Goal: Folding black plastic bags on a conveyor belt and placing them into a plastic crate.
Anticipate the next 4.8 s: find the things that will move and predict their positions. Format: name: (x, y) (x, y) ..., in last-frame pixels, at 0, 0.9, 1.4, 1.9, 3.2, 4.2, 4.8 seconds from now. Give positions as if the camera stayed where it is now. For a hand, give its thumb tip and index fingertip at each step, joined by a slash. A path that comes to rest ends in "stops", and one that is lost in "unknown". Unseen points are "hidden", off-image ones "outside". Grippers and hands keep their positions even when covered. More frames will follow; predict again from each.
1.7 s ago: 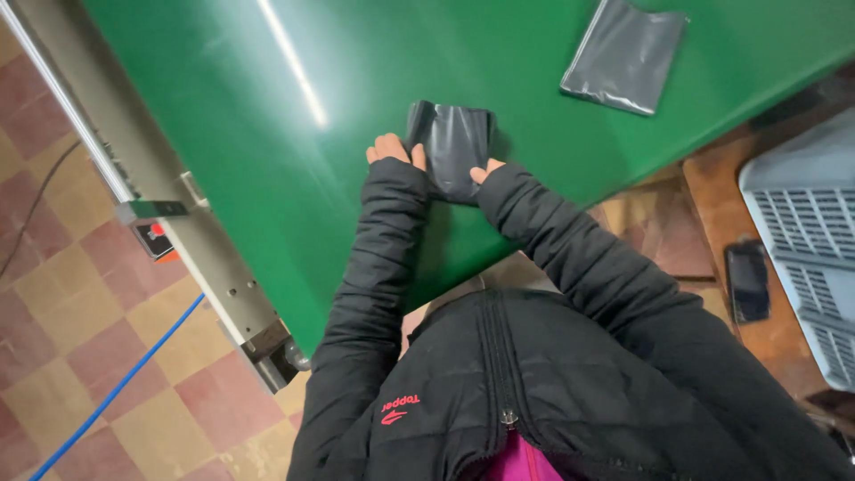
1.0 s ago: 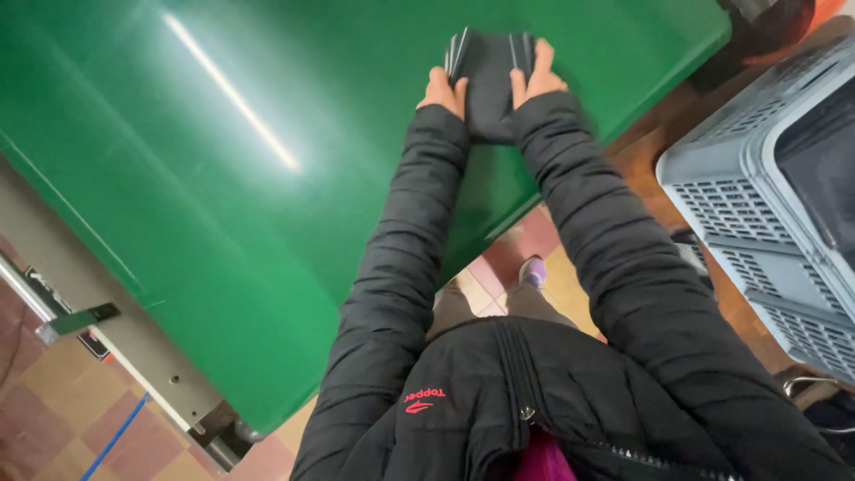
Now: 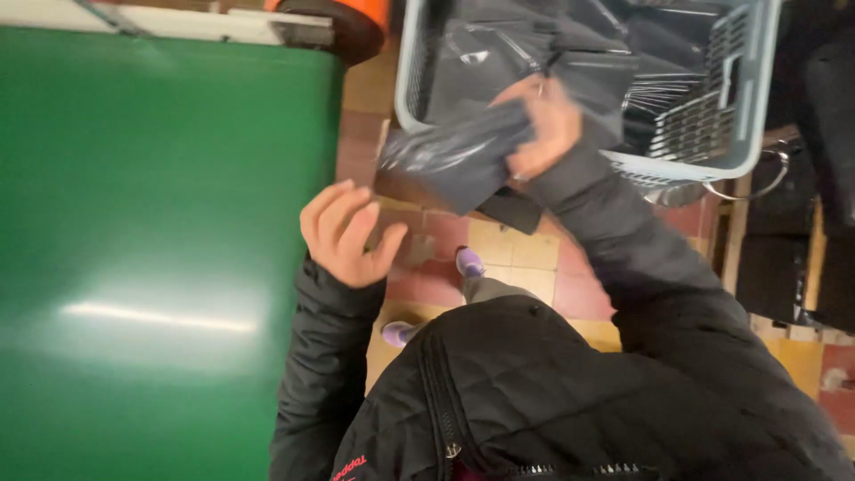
black plastic bag: (454, 158) outside (658, 65) hidden hidden hidden hidden
black plastic bag: hidden hidden hidden (32, 254) (122, 258) (159, 231) (192, 244)
left hand: (396, 213)/(373, 204) (430, 247)/(412, 230) (370, 300)/(348, 294) (311, 335)/(282, 322) (130, 349)/(133, 342) (114, 276)/(100, 277) (149, 330)/(166, 297)
right hand: (514, 144)/(506, 105) (685, 2)/outside unknown

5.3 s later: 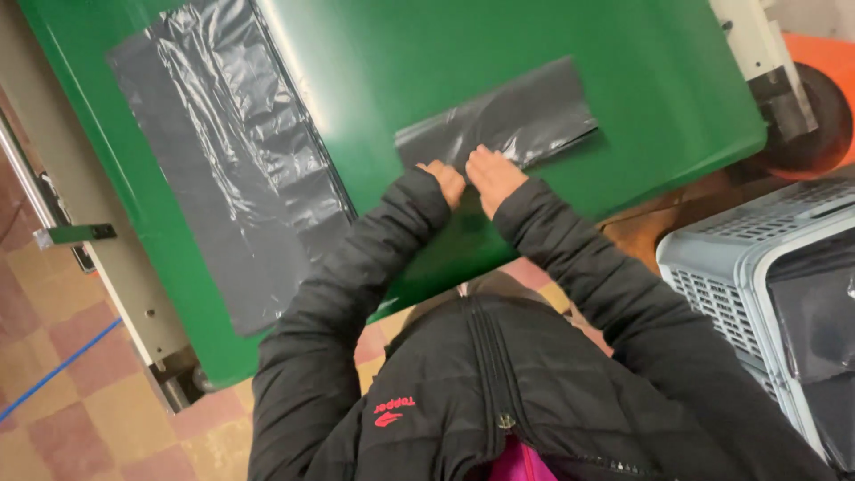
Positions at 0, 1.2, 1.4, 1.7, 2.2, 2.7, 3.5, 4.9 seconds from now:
black plastic bag: (497, 123) (513, 147) stops
black plastic bag: (230, 158) (259, 193) (254, 198) (275, 198) (330, 161) (337, 166) (329, 208) (373, 199)
left hand: (459, 196)/(456, 188) (345, 314)/(313, 279) (332, 303)/(318, 278) (285, 342)/(281, 328) (200, 151)/(193, 146) (209, 139)/(190, 138) (201, 246)/(226, 225) (318, 204)/(306, 197)
right hand: (487, 194)/(470, 168) (367, 279)/(349, 242) (336, 300)/(301, 277) (378, 288)/(364, 284) (313, 90)/(317, 77) (315, 92)/(314, 66) (348, 230)/(334, 225) (391, 231)/(393, 217)

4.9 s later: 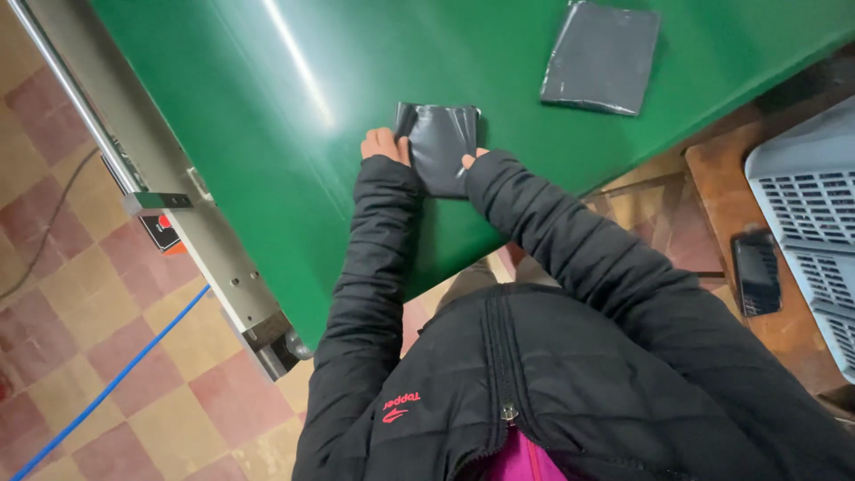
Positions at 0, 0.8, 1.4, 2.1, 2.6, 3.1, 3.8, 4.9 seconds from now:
black plastic bag: (440, 150) (633, 40) (637, 63) outside outside outside hidden hidden
left hand: (405, 142)/(392, 137) (606, 19)/(588, 15) (615, 46)/(585, 32) outside (797, 245)/(814, 223) (775, 248)/(789, 229) (630, 189)/(634, 152) (598, 153)/(605, 141)
right hand: (470, 173)/(468, 160) (663, 13)/outside (667, 44)/(709, 3) outside outside outside outside (804, 16)/(783, 27)

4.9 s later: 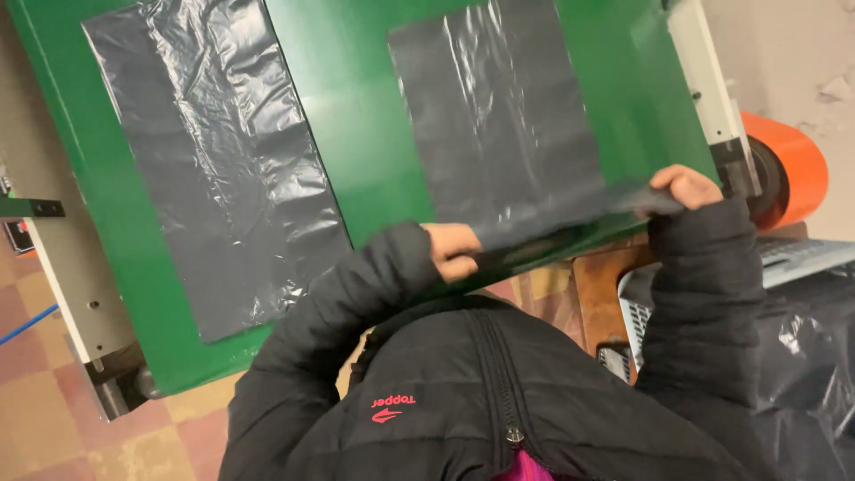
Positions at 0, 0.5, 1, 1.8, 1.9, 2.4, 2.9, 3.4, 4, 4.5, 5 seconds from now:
black plastic bag: (501, 127) (508, 117) (497, 123) (512, 155) (518, 153) (522, 162) (532, 154) (548, 151) stops
black plastic bag: (220, 160) (220, 160) (220, 160) (220, 160) (220, 160) (220, 160) (220, 160) (237, 176) (309, 193) (325, 159) (315, 155)
left hand: (469, 260)/(480, 249) (420, 72)/(407, 70) (468, 139)/(464, 127) (471, 231)/(461, 198) (472, 229)/(469, 209) (477, 144)/(482, 168) (490, 148)/(470, 151) (328, 322)/(310, 286) (241, 334)/(241, 322) (197, 115)/(184, 110) (229, 148)/(256, 146)
right hand: (669, 178)/(655, 181) (543, 34)/(550, 32) (528, 66)/(528, 44) (564, 173)/(558, 162) (536, 190)/(535, 182) (551, 195)/(543, 178) (561, 169)/(576, 163) (358, 293)/(344, 253) (405, 246)/(399, 232) (330, 73)/(335, 52) (312, 81)/(305, 67)

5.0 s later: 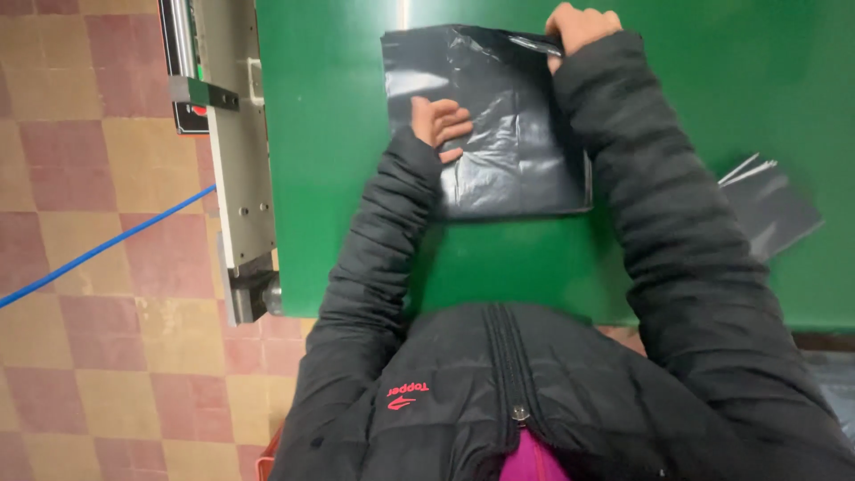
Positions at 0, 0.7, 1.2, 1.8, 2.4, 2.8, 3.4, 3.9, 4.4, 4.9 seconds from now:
black plastic bag: (488, 123) (490, 175) (516, 179) (516, 181) (708, 192) (698, 180) (778, 312) outside outside hidden
left hand: (435, 103)/(449, 102) (420, 241)/(420, 221) (474, 188)/(473, 184) (508, 188)/(490, 177) (726, 181)/(708, 168) (737, 181)/(721, 162) outside outside (722, 456)/(741, 460) (664, 407)/(678, 403)
right hand: (555, 57)/(559, 40) (526, 232)/(519, 217) (526, 249)/(522, 231) (550, 220)/(562, 215) (802, 223)/(849, 225) (789, 216)/(832, 212) outside outside outside unknown

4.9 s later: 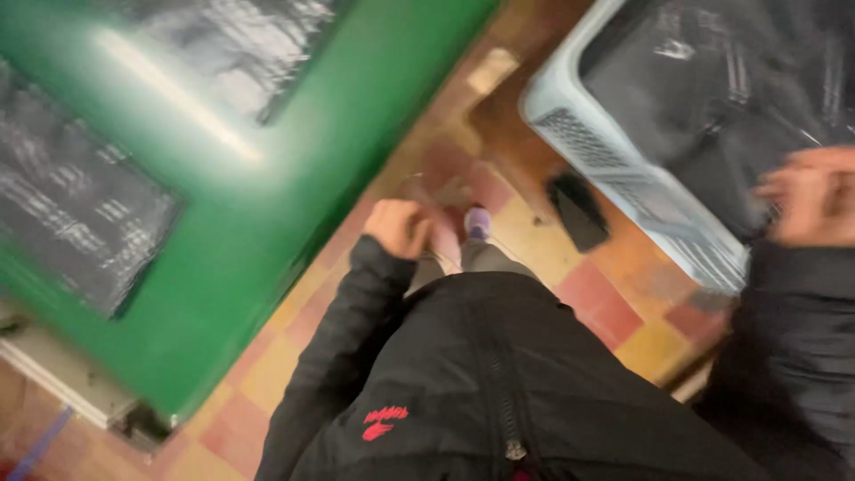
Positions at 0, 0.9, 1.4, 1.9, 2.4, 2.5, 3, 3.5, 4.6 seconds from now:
black plastic bag: (234, 40) (237, 68) (223, 41) (231, 42) (229, 73) (239, 65) (235, 58) (303, 49) (283, 50)
black plastic bag: (73, 194) (73, 194) (73, 194) (73, 194) (73, 194) (73, 194) (73, 194) (73, 194) (126, 261)
left hand: (420, 224)/(412, 213) (323, 197)/(309, 181) (123, 78)/(127, 80) (132, 58)/(118, 69) (171, 136)/(212, 98) (177, 152)/(213, 112) (260, 160)/(227, 138) (290, 109)/(305, 107) (229, 324)/(207, 316)

